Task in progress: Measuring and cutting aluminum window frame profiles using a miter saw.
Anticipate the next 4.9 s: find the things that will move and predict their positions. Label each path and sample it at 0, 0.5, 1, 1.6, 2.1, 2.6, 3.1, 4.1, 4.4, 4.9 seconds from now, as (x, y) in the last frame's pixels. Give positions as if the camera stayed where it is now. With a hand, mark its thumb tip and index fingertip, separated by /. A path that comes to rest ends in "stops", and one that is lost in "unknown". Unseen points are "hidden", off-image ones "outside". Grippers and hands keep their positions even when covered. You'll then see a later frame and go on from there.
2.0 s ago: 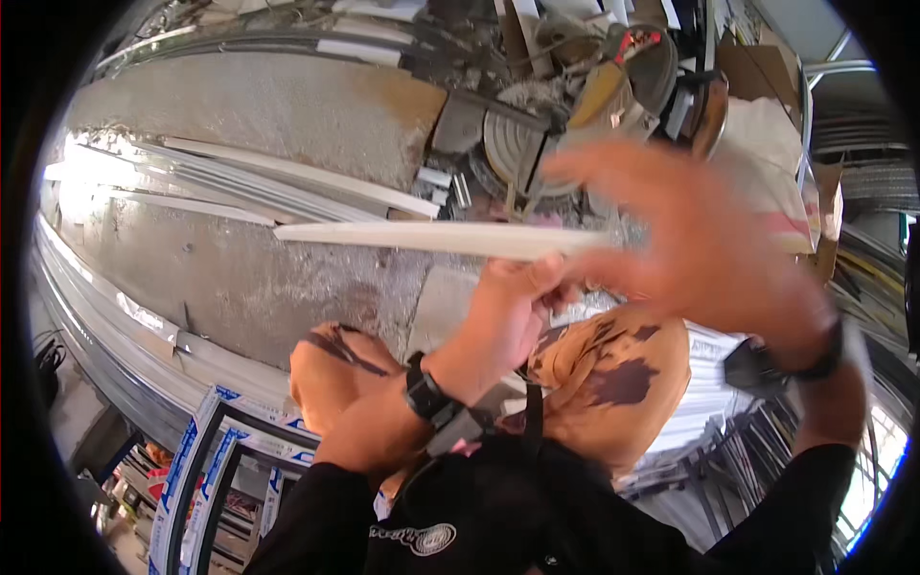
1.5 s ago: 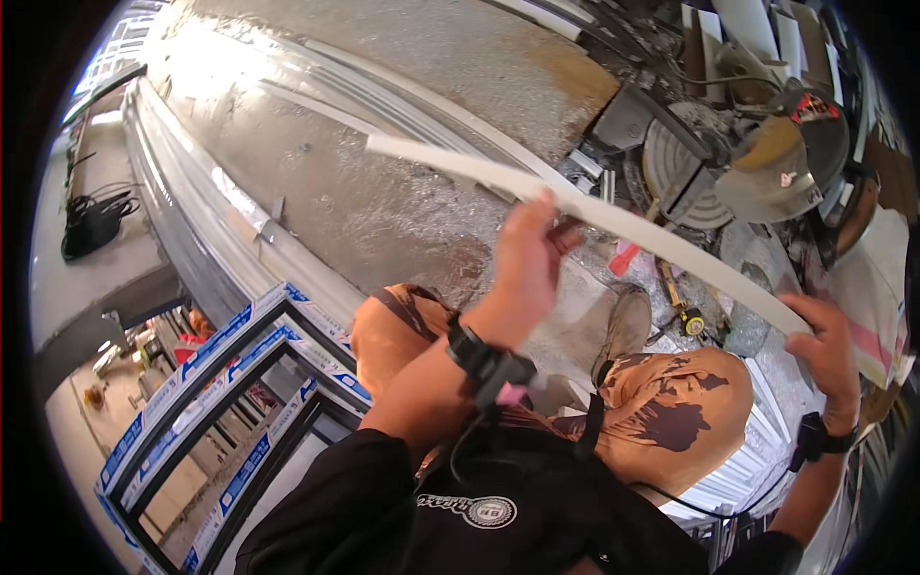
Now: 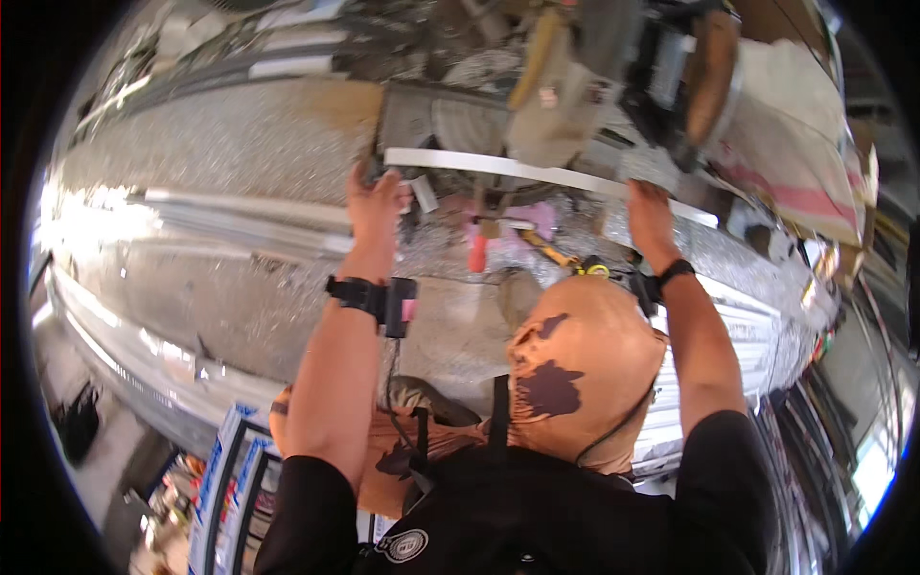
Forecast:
white aluminum profile: (553, 175) (618, 160) (610, 154) (685, 186) (690, 192) (687, 191) (691, 192) (682, 187) (682, 187) hidden
miter saw head with handle: (589, 72) (589, 72) (589, 72) (535, 46) (552, 120) (549, 128) (547, 135) (543, 151) (539, 152) (571, 85)
left hand: (396, 172)/(372, 163) (396, 181)/(395, 167) (605, 85)/(607, 41) (728, 100)/(717, 91) (673, 190)/(647, 152) (655, 210)/(636, 163) (637, 227)/(626, 182) (608, 249)/(606, 209) (600, 252)/(599, 213) (684, 150)/(653, 118)
right hand: (634, 201)/(630, 184) (619, 172)/(622, 157) (592, 164)/(613, 151) (599, 164)/(617, 153) (617, 166)/(626, 153) (613, 167)/(622, 155) (614, 179)/(621, 166) (624, 169)/(629, 158) (628, 165)/(627, 159) (610, 181)/(611, 168)

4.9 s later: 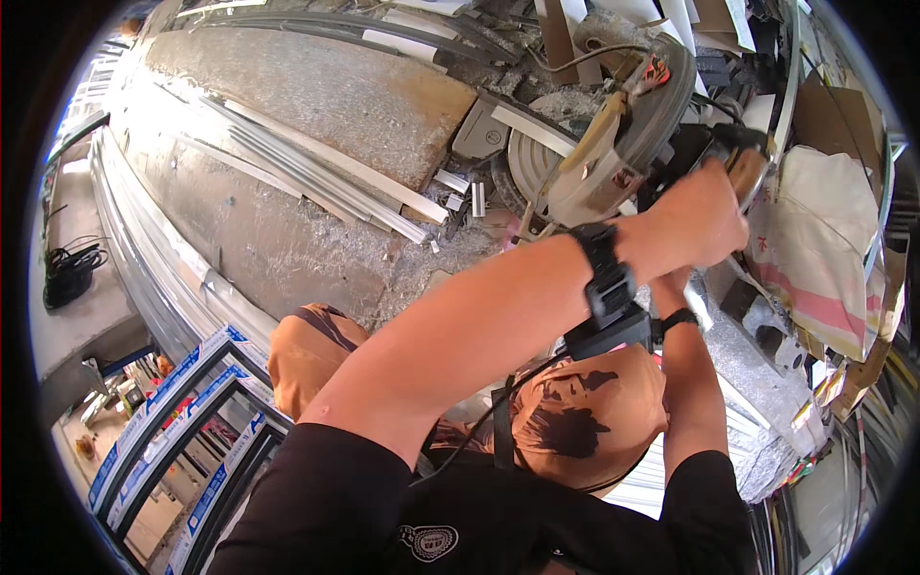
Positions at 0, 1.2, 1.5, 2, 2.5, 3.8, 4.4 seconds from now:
miter saw head with handle: (640, 141) (649, 121) stops
short white aluminum offcut: (532, 129) (485, 194) (488, 210) (523, 265) (878, 315) hidden hidden
long thin aluminum profile: (244, 165) (244, 165) (244, 165) (244, 165) (244, 165) (244, 165) (223, 177)
left hand: (722, 226)/(703, 191) (452, 378)/(456, 357) (471, 383)/(474, 365) (484, 368)/(485, 358) (488, 344)/(486, 340) (524, 337)/(522, 335) (310, 205)/(302, 191)
right hand: (650, 246)/(654, 234) (478, 233)/(483, 212) (491, 223)/(500, 205) (556, 284)/(551, 245) (885, 335)/(879, 310) (733, 515)/(737, 401) (472, 383)/(469, 332)

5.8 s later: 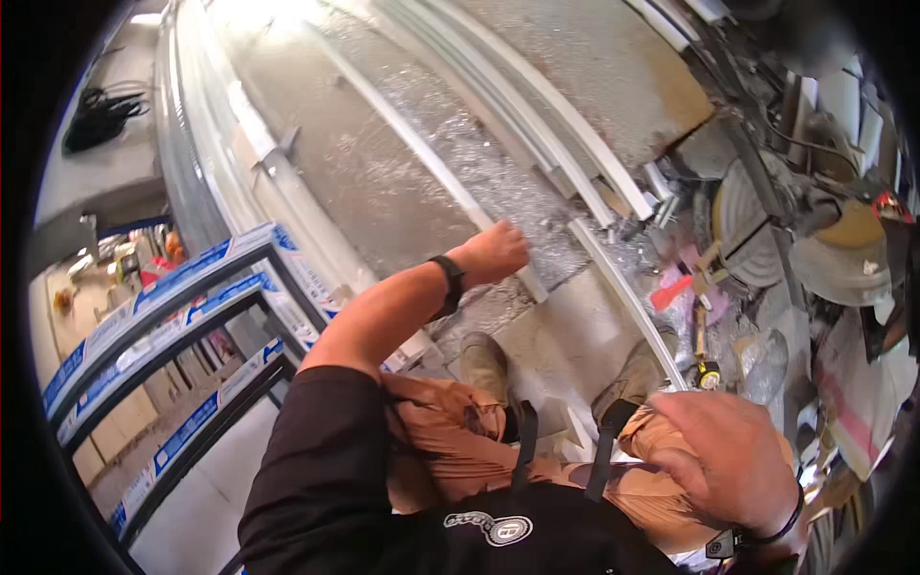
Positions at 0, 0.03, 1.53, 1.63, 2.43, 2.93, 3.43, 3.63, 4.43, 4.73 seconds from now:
white aluminum profile: hidden hidden (441, 99) (437, 96) (439, 96) (432, 103) (560, 166) (605, 197) (764, 324) (770, 298)
long thin aluminum profile: (420, 147) (425, 151) (415, 122) stops
long grooved aluminum profile: (517, 108) (517, 108) (446, 129) (448, 135) (439, 128) stops
left hand: (512, 262)/(510, 261) (511, 264)/(511, 262) (496, 215)/(492, 217) (497, 224)/(494, 225) (505, 195)/(514, 183) (489, 173)/(499, 170) (641, 245)/(650, 240) (708, 294)/(724, 288) (662, 234)/(673, 207) (688, 230)/(711, 188)
right hand: (655, 467)/(664, 407) (655, 469)/(663, 407) (665, 456)/(670, 393) (663, 455)/(668, 393) (670, 444)/(675, 379) (670, 448)/(674, 385) (852, 500)/(883, 385) (824, 412)/(875, 330) (801, 406)/(811, 393) (769, 341)/(782, 332)

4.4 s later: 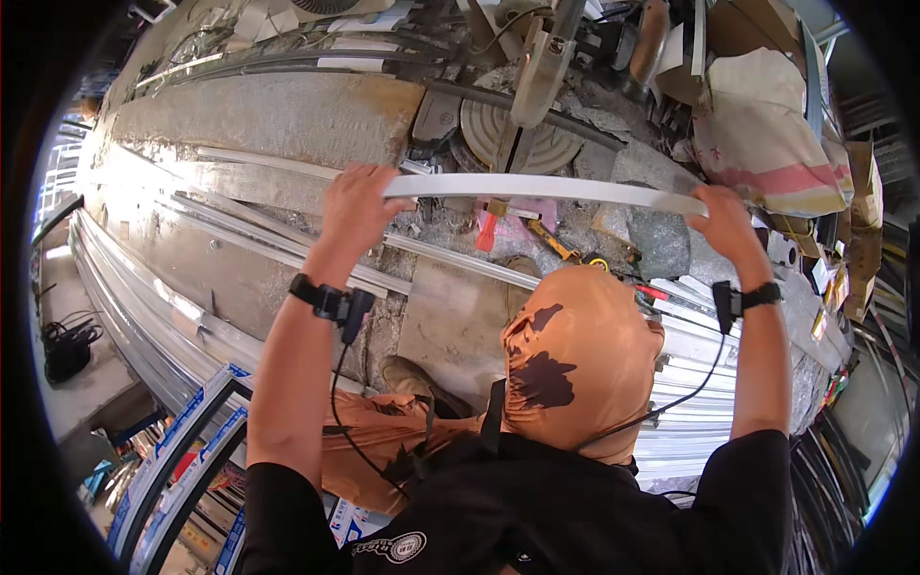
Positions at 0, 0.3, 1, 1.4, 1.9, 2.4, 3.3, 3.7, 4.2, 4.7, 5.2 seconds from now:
white aluminum profile: (546, 187) (565, 166) (594, 158) (597, 160) (607, 163) (606, 162) (673, 193) (676, 193) (676, 193) (679, 195) (678, 202)
miter saw head with handle: (563, 50) (563, 50) (563, 50) (563, 50) (563, 50) (530, 27) (526, 111) (530, 126) (533, 135) (533, 143) (560, 81)
left hand: (401, 202)/(393, 180) (430, 183)/(418, 145) (377, 287)/(368, 258) (408, 214)/(404, 182) (639, 46)/(638, 27) (682, 36)/(669, 51) (626, 158)/(606, 131) (618, 186)/(602, 147) (607, 204)/(595, 164) (596, 220)/(586, 180) (657, 120)/(630, 94)
right hand: (691, 216)/(694, 198) (623, 197)/(630, 180) (627, 181)/(634, 168) (610, 174)/(624, 161) (604, 170)/(620, 165) (601, 165)/(619, 160) (608, 173)/(621, 164) (622, 176)/(623, 165) (618, 177)/(626, 165) (617, 175)/(628, 163) (617, 200)/(623, 180)

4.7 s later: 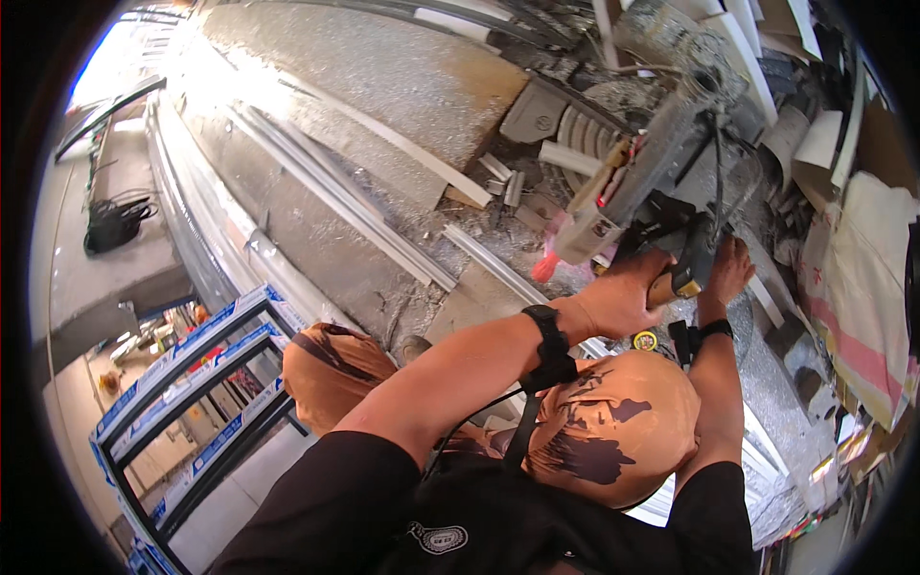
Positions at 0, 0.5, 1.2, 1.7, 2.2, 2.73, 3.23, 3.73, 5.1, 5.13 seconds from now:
white aluminum profile: (515, 280) (515, 280) (515, 280) (515, 280) (515, 280) (515, 280) (487, 299) (270, 218) (358, 309) (349, 316)
white aluminum profile: (760, 295) (757, 296) (550, 319) (575, 321) (609, 323) (581, 297) (532, 292) (256, 165) (351, 248) (349, 251)
miter saw head with handle: (632, 184) (684, 135) (706, 113) stops
short white aluminum offcut: (571, 160) (571, 160) (571, 160) (526, 226) (724, 288) hidden hidden hidden hidden hidden
left hand: (661, 307)/(671, 259) (774, 250)/(760, 199) (475, 225)/(469, 209) (523, 252)/(513, 241) (566, 311)/(572, 277) (538, 293)/(555, 269) (484, 278)/(483, 274) (193, 301)/(190, 268) (369, 285)/(359, 280) (355, 285)/(340, 281)
right hand: (710, 243)/(726, 235) (700, 264)/(715, 246) (565, 344)/(574, 320) (561, 341)/(574, 300) (733, 319)/(750, 298) (656, 339)/(670, 309) (592, 347)/(592, 329) (357, 323)/(382, 225) (400, 298)/(410, 284) (399, 300)/(411, 286)

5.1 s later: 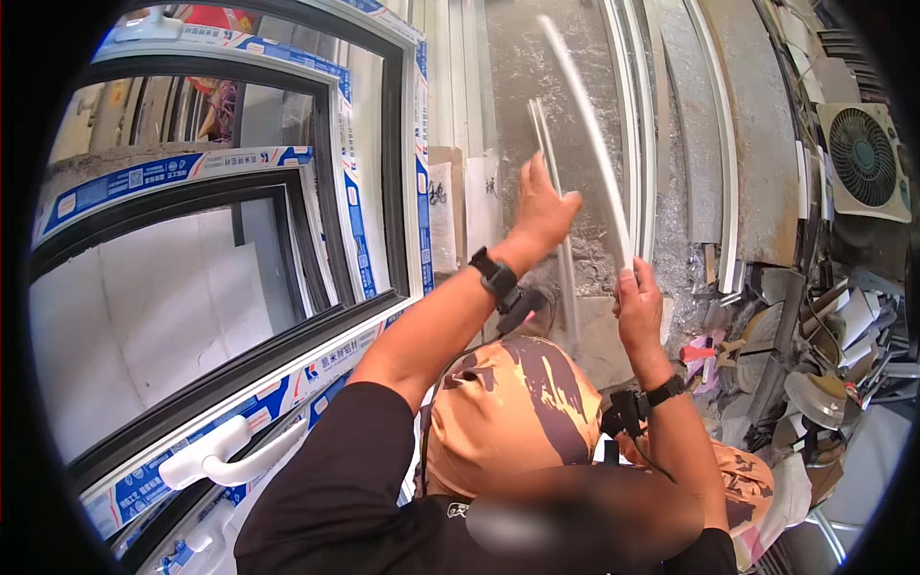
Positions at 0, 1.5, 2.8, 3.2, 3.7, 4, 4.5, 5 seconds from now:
white aluminum profile: (559, 223) (417, 190) (418, 183) (419, 188) (421, 179) (423, 177) (420, 194) (419, 174)
white aluminum profile: (604, 158) (576, 206) stops
left hand: (570, 189)/(554, 162) (421, 134)/(419, 122) (412, 156)/(407, 143) (415, 156)/(413, 147) (419, 164)/(406, 151) (421, 162)/(411, 153) (417, 161)/(406, 153) (409, 174)/(398, 165)
right hand: (618, 271)/(621, 262) (593, 314)/(600, 291) (582, 321)/(586, 300) (591, 324)/(596, 305) stops

